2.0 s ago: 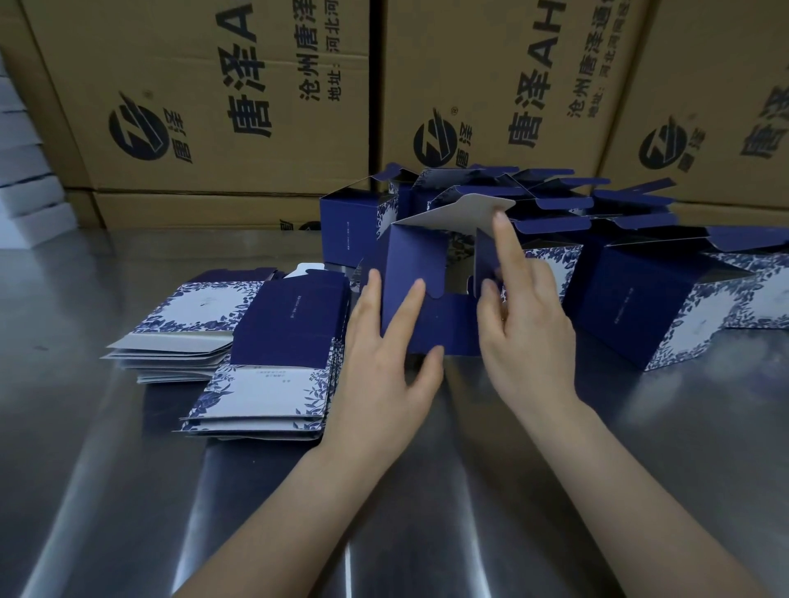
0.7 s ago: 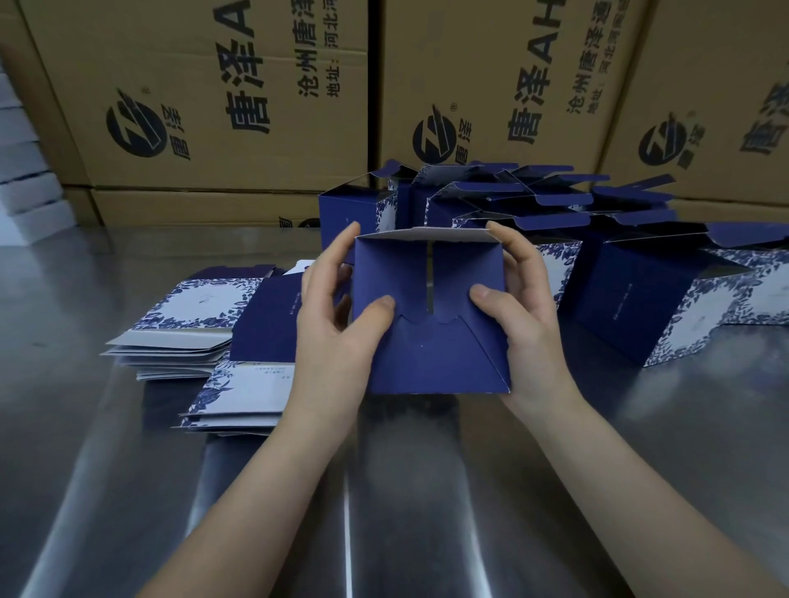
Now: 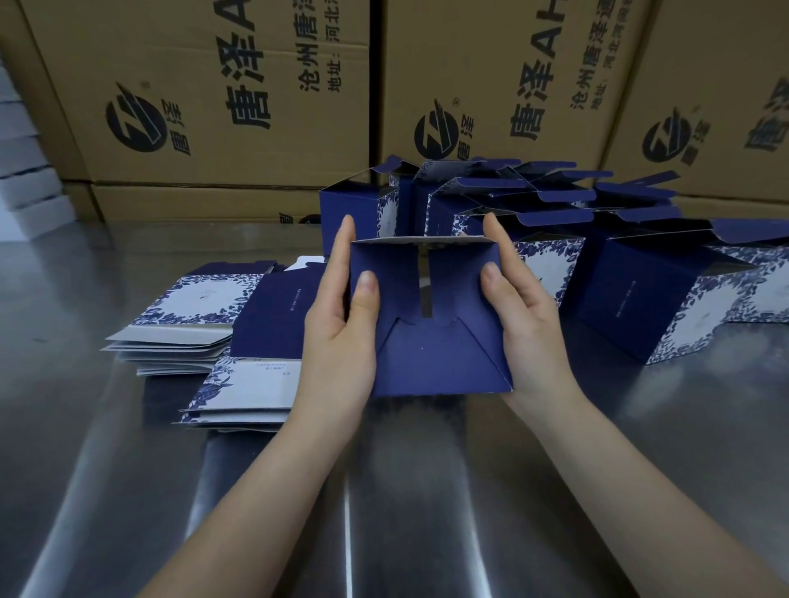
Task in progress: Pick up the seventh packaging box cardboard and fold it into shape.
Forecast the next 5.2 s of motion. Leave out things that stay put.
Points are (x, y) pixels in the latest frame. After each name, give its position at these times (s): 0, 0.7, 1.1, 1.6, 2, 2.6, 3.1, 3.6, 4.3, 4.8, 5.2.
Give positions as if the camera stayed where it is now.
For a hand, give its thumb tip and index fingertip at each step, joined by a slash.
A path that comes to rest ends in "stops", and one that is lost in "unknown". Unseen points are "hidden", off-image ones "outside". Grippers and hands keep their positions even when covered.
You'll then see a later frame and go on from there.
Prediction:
navy and white floral packaging box: (430, 316) (429, 319) (435, 308) (436, 314) (436, 318) (430, 315) (429, 317) (429, 322) (429, 321) (421, 318) (434, 286)
left hand: (373, 269)/(355, 208) (357, 263)/(350, 221) (369, 273)/(348, 215) (367, 281)/(373, 216) (370, 281)/(392, 253) (408, 311)/(383, 228) (407, 323)/(381, 229) (403, 322)/(386, 234) (406, 322)/(387, 232) (392, 297)/(364, 226) (326, 278)/(330, 248)
right hand: (480, 269)/(485, 217) (483, 264)/(480, 218) (489, 269)/(502, 210) (485, 274)/(476, 217) (484, 277)/(462, 248) (435, 315)/(455, 233) (432, 317)/(455, 244) (429, 317)/(454, 254) (429, 319)/(452, 246) (416, 345)/(445, 234) (432, 317)/(485, 223)

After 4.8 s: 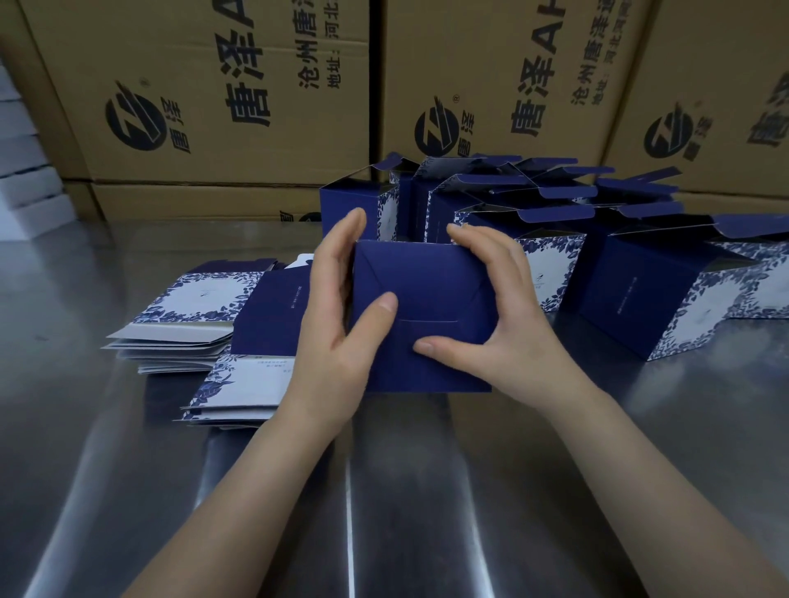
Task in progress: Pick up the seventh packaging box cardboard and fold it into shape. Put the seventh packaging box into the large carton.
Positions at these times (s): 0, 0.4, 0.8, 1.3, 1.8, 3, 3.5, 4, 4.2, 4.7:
navy and white floral packaging box: (422, 314) (434, 283) (442, 243) (397, 254) (390, 263) (431, 277) (449, 284) (441, 278) (445, 275) (450, 268)
left hand: (392, 294)/(364, 223) (326, 275)/(330, 245) (321, 280)/(361, 299) (345, 298)/(355, 278) (343, 284)/(337, 249) (391, 321)/(363, 261) (385, 337)/(363, 260) (370, 329)/(354, 251) (369, 331)/(358, 251) (373, 331)/(369, 251)
right hand: (417, 342)/(445, 231) (432, 313)/(485, 219) (514, 233)/(527, 211) (502, 266)/(505, 237) (417, 308)/(450, 235) (413, 310)/(402, 312) (397, 304)/(398, 298) (395, 303)/(402, 307) (399, 307)/(406, 308) (385, 304)/(390, 316)

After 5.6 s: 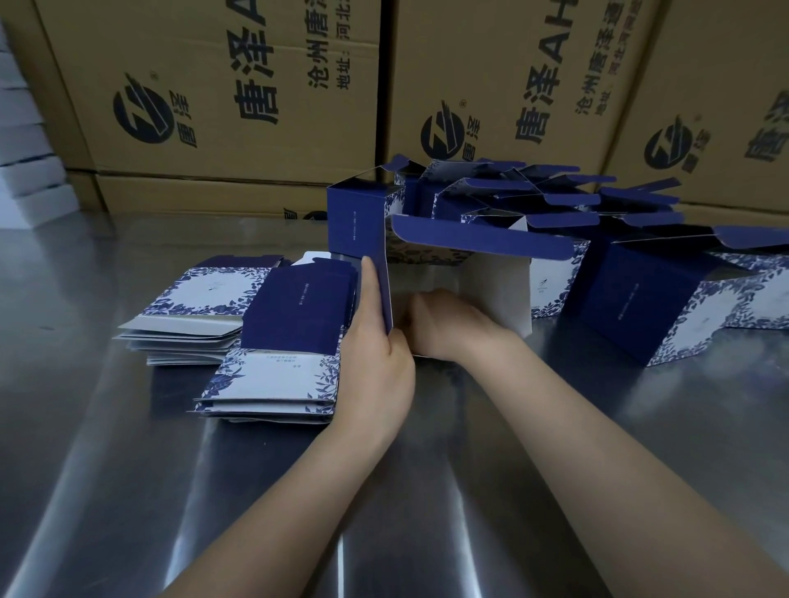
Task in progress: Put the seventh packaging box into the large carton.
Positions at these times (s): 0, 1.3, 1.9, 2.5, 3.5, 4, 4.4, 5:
navy and white floral packaging box: (456, 276) (449, 273) (442, 301) (437, 315) (441, 332) stops
left hand: (383, 330)/(364, 249) (381, 322)/(361, 247) (381, 288)/(366, 219) (380, 281)/(372, 243) (386, 302)/(413, 292) (390, 305)/(401, 285) (392, 286)/(404, 280) (384, 295)/(396, 267)
right hand: (396, 323)/(412, 338) (435, 258)/(410, 254) (522, 222)/(490, 194) (495, 233)/(471, 199) (471, 295)/(471, 220) (476, 301)/(460, 285) (473, 294)/(460, 282) (478, 303)/(458, 280)

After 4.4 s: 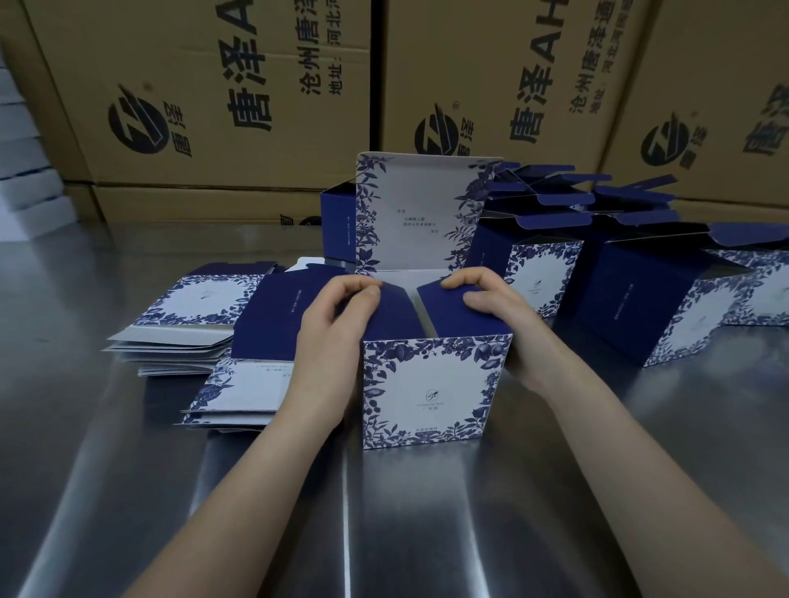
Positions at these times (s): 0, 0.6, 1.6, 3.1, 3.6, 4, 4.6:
left hand: (377, 293)/(390, 286) (370, 302)/(383, 273) (381, 299)/(391, 295) (346, 281)/(368, 250) (368, 301)/(375, 280) (362, 296)/(386, 261) (370, 298)/(404, 273)
right hand: (462, 298)/(448, 287) (467, 307)/(445, 285) (465, 309)/(447, 295) (472, 293)/(463, 259) (470, 289)/(454, 292) (467, 295)/(436, 282) (459, 290)/(430, 283)

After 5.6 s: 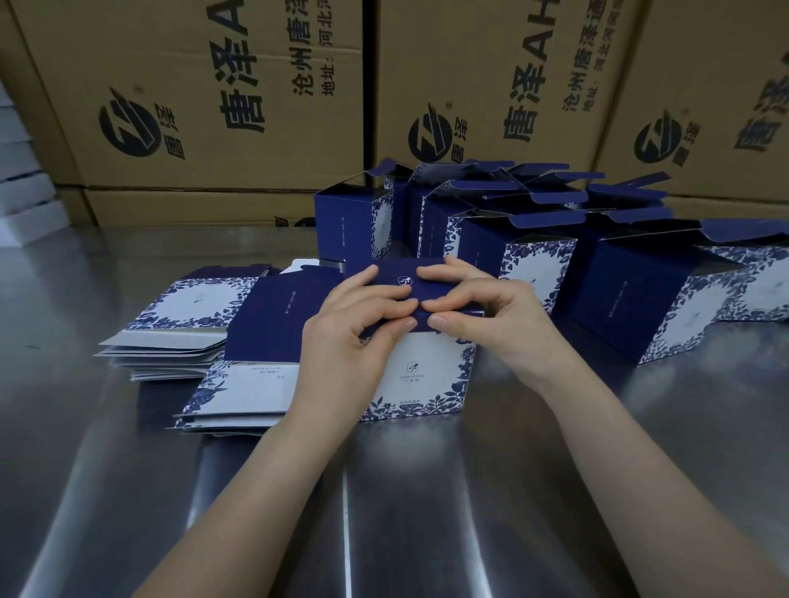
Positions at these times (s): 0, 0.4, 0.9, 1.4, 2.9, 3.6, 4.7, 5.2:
left hand: (400, 321)/(408, 300) (399, 320)/(402, 311) (389, 320)/(399, 305) (411, 308)/(400, 315) (383, 290)/(384, 263) (374, 288)/(383, 261) (412, 301)/(384, 270) (408, 306)/(375, 263)
right hand: (431, 327)/(429, 309) (445, 323)/(435, 307) (447, 317)/(436, 303) (424, 311)/(430, 294) (448, 309)/(431, 267) (454, 299)/(433, 266) (415, 306)/(424, 271) (411, 312)/(424, 270)

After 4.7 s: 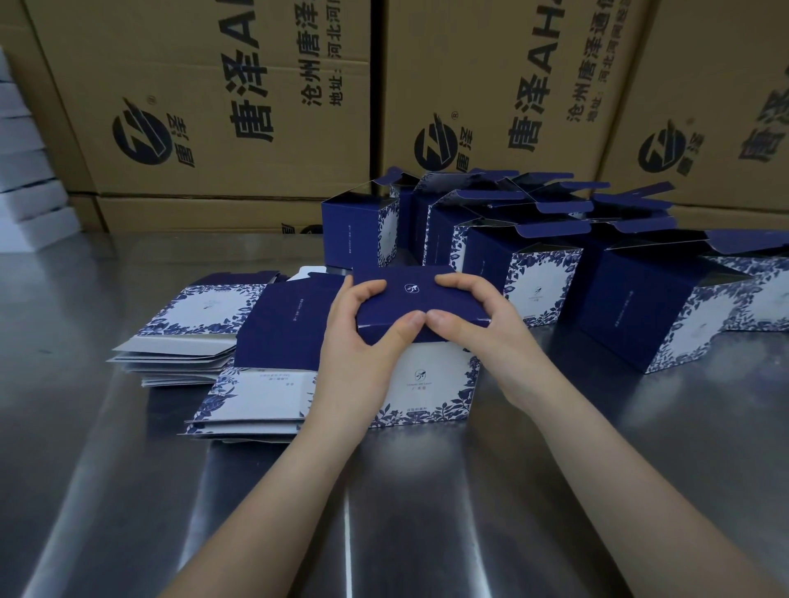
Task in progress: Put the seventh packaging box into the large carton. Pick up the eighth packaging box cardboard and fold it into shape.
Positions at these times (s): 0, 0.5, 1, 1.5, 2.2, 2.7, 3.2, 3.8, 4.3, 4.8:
navy and white floral packaging box: (418, 344) (416, 342) (414, 311) (409, 275) (401, 248) (396, 243) stops
flat navy and white floral box cardboard: (271, 329) (271, 329) (271, 329) (271, 329) (271, 329) (271, 329) (271, 329) (273, 327) (281, 328) (317, 327)
left hand: (421, 311)/(394, 279) (417, 316)/(385, 272) (385, 313)/(372, 285) (422, 361)/(441, 347) (433, 384)/(443, 381) (432, 381)/(442, 377) (394, 342)/(403, 334) (336, 361)/(316, 336) (348, 366)/(332, 338) (378, 372)/(372, 347)
right hand: (424, 316)/(432, 280) (419, 321)/(433, 280) (436, 304)/(431, 299) (410, 293)/(415, 243) (403, 277)/(407, 224) (391, 282)/(396, 256) (409, 332)/(392, 335) (412, 370)/(390, 373) (405, 373)/(385, 375) (388, 333)/(372, 336)

